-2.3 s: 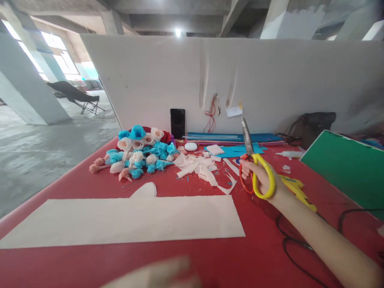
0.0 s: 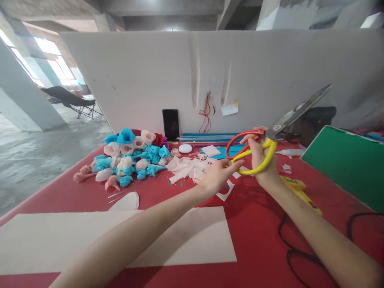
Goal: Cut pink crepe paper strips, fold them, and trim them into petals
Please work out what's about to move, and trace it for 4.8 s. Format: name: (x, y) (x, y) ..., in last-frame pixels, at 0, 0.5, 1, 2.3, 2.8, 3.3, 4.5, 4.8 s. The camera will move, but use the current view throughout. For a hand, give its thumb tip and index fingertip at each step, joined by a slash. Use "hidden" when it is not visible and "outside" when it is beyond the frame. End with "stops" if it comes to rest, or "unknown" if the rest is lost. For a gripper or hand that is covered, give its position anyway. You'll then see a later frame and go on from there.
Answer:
scissors with red and yellow handles: (270, 136) (264, 137) (269, 133) hidden hidden (252, 142) (242, 162) (249, 216)
long pale pink crepe paper strip: (120, 239) (120, 239) (120, 239) (120, 239) (120, 239) (120, 239) (79, 247) (73, 251)
left hand: (242, 161)/(231, 174) (233, 163)/(230, 178) (199, 148)/(196, 143) (204, 146)/(211, 159) (197, 141)/(194, 150) (193, 145)/(194, 143) (154, 226)/(165, 217) (155, 229)/(168, 224)
right hand: (249, 139)/(249, 137) (247, 141)/(249, 135) (258, 138)/(257, 132) unknown

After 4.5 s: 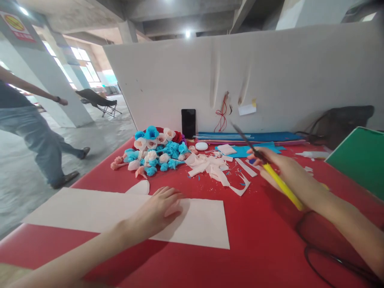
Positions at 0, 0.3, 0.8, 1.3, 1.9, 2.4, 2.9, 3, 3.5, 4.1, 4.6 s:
scissors with red and yellow handles: (262, 158) (266, 209) (270, 227) (264, 242) (256, 239) (255, 246) (256, 248) (255, 247) (258, 250) (248, 251) (251, 254)
left hand: (178, 209)/(187, 203) (179, 211)/(190, 209) (205, 204)/(205, 208) (202, 215)/(218, 221) (206, 219)/(218, 224) (206, 217)/(218, 224) stops
right hand: (259, 171)/(246, 159) (280, 211)/(257, 197) (292, 229)/(259, 209) (284, 243)/(247, 222) (273, 237)/(240, 220) (272, 245)/(237, 226) (277, 244)/(245, 231) (274, 241)/(247, 232) (278, 242)/(254, 235) (267, 245)/(243, 232) (270, 245)/(248, 236)

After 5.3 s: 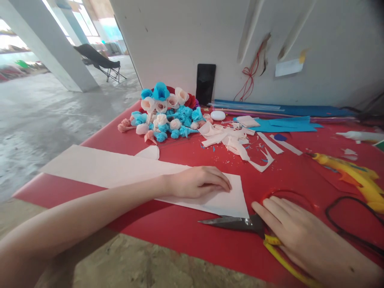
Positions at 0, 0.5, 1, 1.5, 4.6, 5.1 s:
scissors with red and yellow handles: (256, 225) (253, 225) (242, 225) (235, 221) (253, 209) (253, 209)
long pale pink crepe paper strip: (139, 173) (139, 173) (139, 173) (139, 172) (143, 182) (142, 182)
left hand: (222, 187)/(232, 196) (223, 187)/(232, 196) (224, 188)/(233, 196) (225, 189)/(233, 196) (208, 193)/(219, 199) (209, 194)/(220, 199)
right hand: (283, 220)/(254, 208) (276, 231)/(254, 210) (267, 220)/(245, 211) (262, 227)/(238, 209) unknown

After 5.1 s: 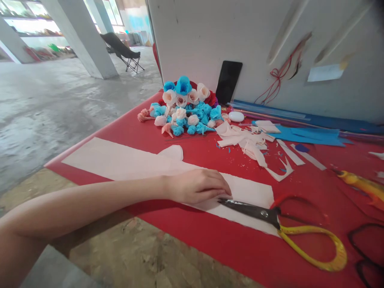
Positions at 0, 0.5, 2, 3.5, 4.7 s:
scissors with red and yellow handles: (272, 217) (274, 217) (358, 221) (255, 230) (244, 228)
long pale pink crepe paper strip: (160, 171) (157, 171) (165, 170) (153, 167) (154, 169)
left hand: (226, 194)/(234, 201) (225, 193)/(236, 201) (221, 181)/(235, 181) (225, 187)/(234, 193) (215, 183)/(232, 193)

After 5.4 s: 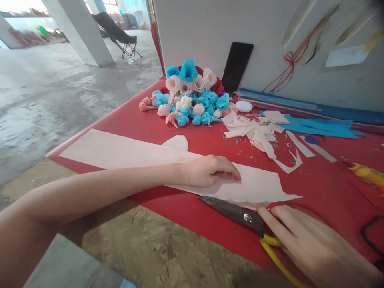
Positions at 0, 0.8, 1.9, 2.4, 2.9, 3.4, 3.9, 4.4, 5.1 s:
scissors with red and yellow handles: (254, 221) (267, 248) (274, 222) (303, 230) (307, 230) (288, 222) (288, 222) (297, 229) (281, 221)
long pale pink crepe paper strip: (163, 159) (162, 159) (162, 159) (188, 168) (197, 172) stops
left hand: (225, 176)/(241, 184) (229, 178)/(241, 184) (234, 181)/(234, 186) (233, 171)/(241, 183) (226, 175)/(240, 189) (226, 176)/(239, 190) (226, 176)/(239, 188) (229, 177)/(238, 189) (223, 174)/(238, 189)
right hand: (277, 227)/(259, 207) (298, 248)/(266, 216) (306, 234)/(277, 202) (341, 243)/(302, 216) (343, 240)/(304, 214) (315, 224)/(283, 204) (312, 224)/(282, 208) (331, 232)/(293, 206) (300, 230)/(278, 205)

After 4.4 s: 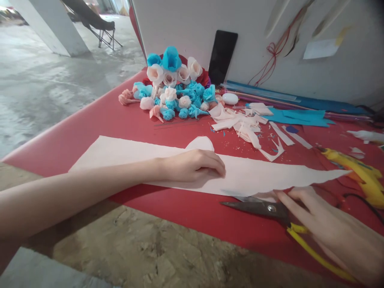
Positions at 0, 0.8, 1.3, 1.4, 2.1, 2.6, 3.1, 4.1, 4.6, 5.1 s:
scissors with red and yellow handles: (278, 212) (265, 207) (266, 212) (262, 210) (257, 208) (250, 207) (241, 203) (228, 202) (230, 206) (220, 200)
left hand: (216, 170)/(225, 181) (210, 167)/(225, 180) (207, 167)/(224, 181) (208, 167)/(225, 180) (212, 169)/(224, 182) (206, 168)/(224, 182) (207, 169)/(225, 181) (209, 169)/(223, 182) (206, 168)/(224, 181) (210, 169)/(223, 181)
right hand: (306, 211)/(275, 192) (281, 213)/(262, 193) (287, 212)/(263, 187) (280, 212)/(259, 187) (275, 210)/(257, 199) (267, 206)/(250, 192) (258, 203)/(241, 192) (245, 199)/(230, 190) (248, 204)/(230, 187) (238, 193)/(222, 187)

